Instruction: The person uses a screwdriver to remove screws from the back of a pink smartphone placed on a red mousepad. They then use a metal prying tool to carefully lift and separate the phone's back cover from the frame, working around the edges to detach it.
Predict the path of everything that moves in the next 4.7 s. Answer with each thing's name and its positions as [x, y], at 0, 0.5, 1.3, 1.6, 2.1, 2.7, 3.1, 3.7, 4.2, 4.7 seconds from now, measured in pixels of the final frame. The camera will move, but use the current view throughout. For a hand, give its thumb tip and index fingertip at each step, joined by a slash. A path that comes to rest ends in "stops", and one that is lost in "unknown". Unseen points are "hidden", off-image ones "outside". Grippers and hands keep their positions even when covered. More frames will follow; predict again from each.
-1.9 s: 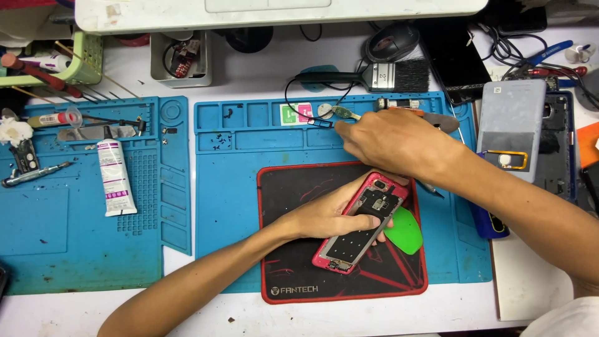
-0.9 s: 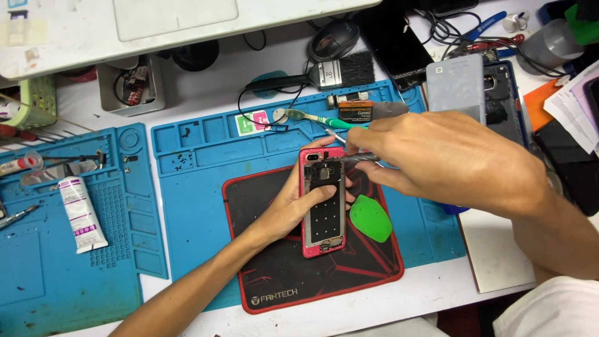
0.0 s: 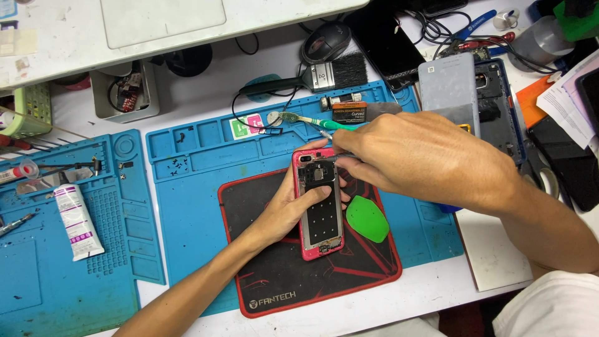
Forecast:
pink smartphone with back removed: [319, 204] [320, 205] [318, 205] [318, 204] [318, 225] [317, 203] [313, 203] [315, 204] stops
left hand: [328, 188]/[323, 142] [329, 188]/[325, 144] [329, 189]/[325, 145] [328, 189]/[325, 144] [336, 225]/[350, 207] [327, 192]/[333, 165] [326, 195]/[325, 139] [327, 197]/[326, 142] stops
right hand: [340, 168]/[362, 156] [341, 187]/[346, 148] [350, 177]/[359, 151] [356, 170]/[359, 154] [309, 139]/[305, 139] [345, 122]/[331, 113] [351, 167]/[369, 151] [348, 162]/[357, 153] [335, 145]/[382, 166] [349, 161]/[339, 151]

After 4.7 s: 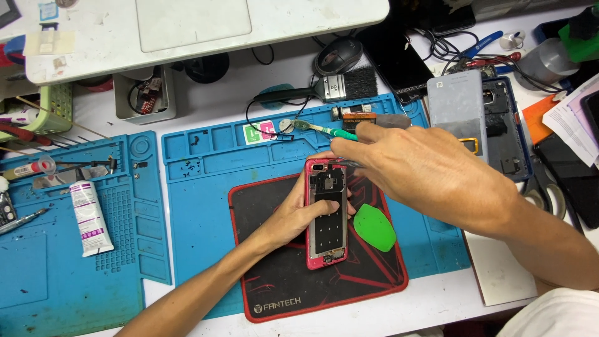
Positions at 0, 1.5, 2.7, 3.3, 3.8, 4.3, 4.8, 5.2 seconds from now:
pink smartphone with back removed: [327, 213] [325, 216] [328, 241] [328, 231] stops
gray metal precision screwdriver: [350, 164] [342, 167] hidden [363, 181] [359, 172] [353, 181] [346, 181] [357, 181]
left hand: [338, 205]/[333, 153] [336, 209]/[336, 156] [341, 233]/[361, 195] [343, 218]/[349, 176] [342, 214]/[345, 171] [341, 213]/[346, 173] stops
right hand: [360, 168]/[351, 158] [345, 173]/[378, 176] [318, 141]/[310, 130] [364, 195]/[373, 179] [357, 183]/[352, 165] [346, 203]/[348, 145] [351, 188]/[380, 179] [346, 201]/[362, 158]

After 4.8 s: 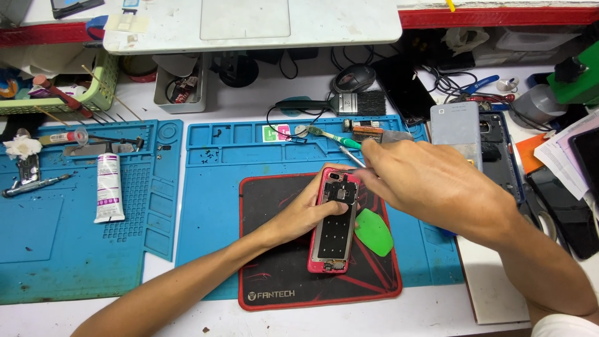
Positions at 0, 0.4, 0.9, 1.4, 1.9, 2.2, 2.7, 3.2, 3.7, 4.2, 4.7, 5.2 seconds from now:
pink smartphone with back removed: [334, 220] [332, 221] [331, 235] [331, 238] [333, 223] stops
gray metal precision screwdriver: [354, 172] [364, 173] hidden hidden hidden [367, 182] [360, 177] [360, 176] [343, 177] [361, 180] [353, 179] [363, 178]
left hand: [346, 206]/[353, 174] [345, 206]/[352, 175] [347, 226]/[366, 195] [347, 228]/[368, 200] [342, 211]/[357, 177] [345, 205]/[353, 171] [347, 211]/[352, 170] stops
right hand: [358, 177]/[384, 174] [353, 188]/[370, 154] [334, 146]/[348, 140] [331, 151]/[327, 149] [353, 144]/[344, 132] [377, 191]/[378, 175] [362, 190]/[365, 177] [361, 188]/[358, 175] [348, 174]/[388, 190] [359, 192]/[375, 169] [356, 173]/[398, 194] [365, 192]/[378, 180]

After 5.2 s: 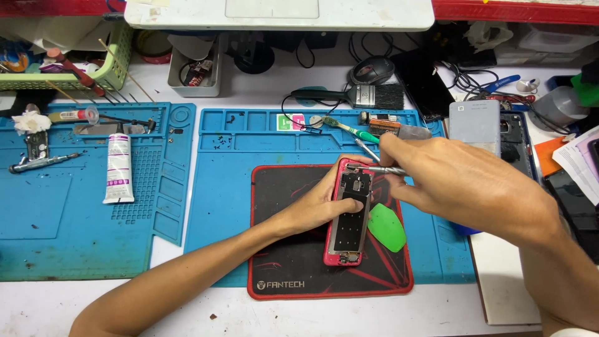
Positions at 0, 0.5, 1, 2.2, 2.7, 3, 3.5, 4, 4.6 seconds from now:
pink smartphone with back removed: [349, 213] [346, 234] [347, 233] [337, 194] stops
gray metal precision screwdriver: [385, 169] hidden hidden [395, 148] [380, 149] [395, 152] stops
left hand: [361, 204]/[370, 165] [366, 228]/[379, 216] [368, 226]/[375, 216] [349, 177]/[354, 170] [351, 179]/[356, 173] [351, 180]/[355, 174] [354, 188]/[358, 179] stops
right hand: [386, 184]/[400, 172] [352, 136]/[342, 128] [343, 141]/[339, 141] [391, 159]/[391, 143] [386, 136]/[424, 164] [378, 168]/[400, 129] [392, 161]/[413, 149] [387, 178]/[400, 129] [393, 164]/[409, 139]

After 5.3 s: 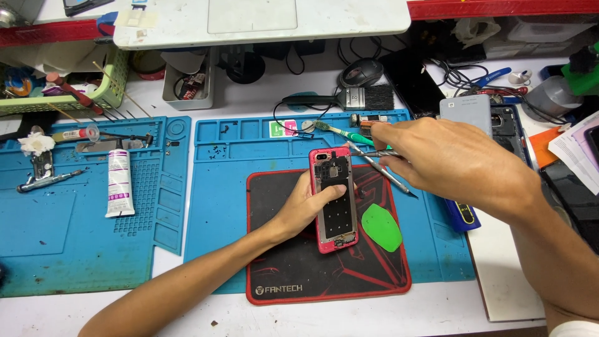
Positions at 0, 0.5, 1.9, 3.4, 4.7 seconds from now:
pink smartphone with back removed: [334, 200] [340, 248] [333, 176] [286, 163] [285, 165]
gray metal precision screwdriver: [382, 154] hidden [370, 141] [365, 147] [353, 154]
left hand: [344, 187]/[344, 180] [368, 248]/[354, 247] [339, 175]/[292, 121] [318, 163]/[299, 135] [317, 167]/[300, 141]
right hand: [384, 163]/[377, 140] [338, 145]/[327, 139] [373, 150]/[373, 141] [361, 153]/[363, 147] [354, 142]/[397, 167]

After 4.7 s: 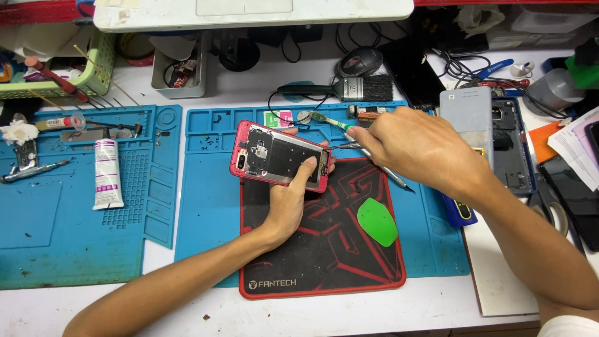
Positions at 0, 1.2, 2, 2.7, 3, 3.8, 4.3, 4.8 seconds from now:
pink smartphone with back removed: [280, 157] [272, 160] [269, 162] [267, 160] [271, 160] stops
gray metal precision screwdriver: [350, 146] [343, 143] [337, 142] hidden hidden [353, 149] [352, 147] [344, 153]
left hand: [313, 159]/[296, 132] [303, 150]/[314, 143] [302, 150]/[309, 142] [300, 150]/[303, 137] [302, 160]/[308, 151] [290, 150]/[295, 137] [295, 156]/[301, 145] [300, 151]/[304, 139]
right hand: [351, 134]/[395, 160] [344, 155]/[344, 129] [339, 146]/[332, 137] [340, 134]/[333, 131] [337, 130]/[328, 124] [354, 156]/[342, 141] [350, 153]/[341, 147] [346, 152]/[361, 162]

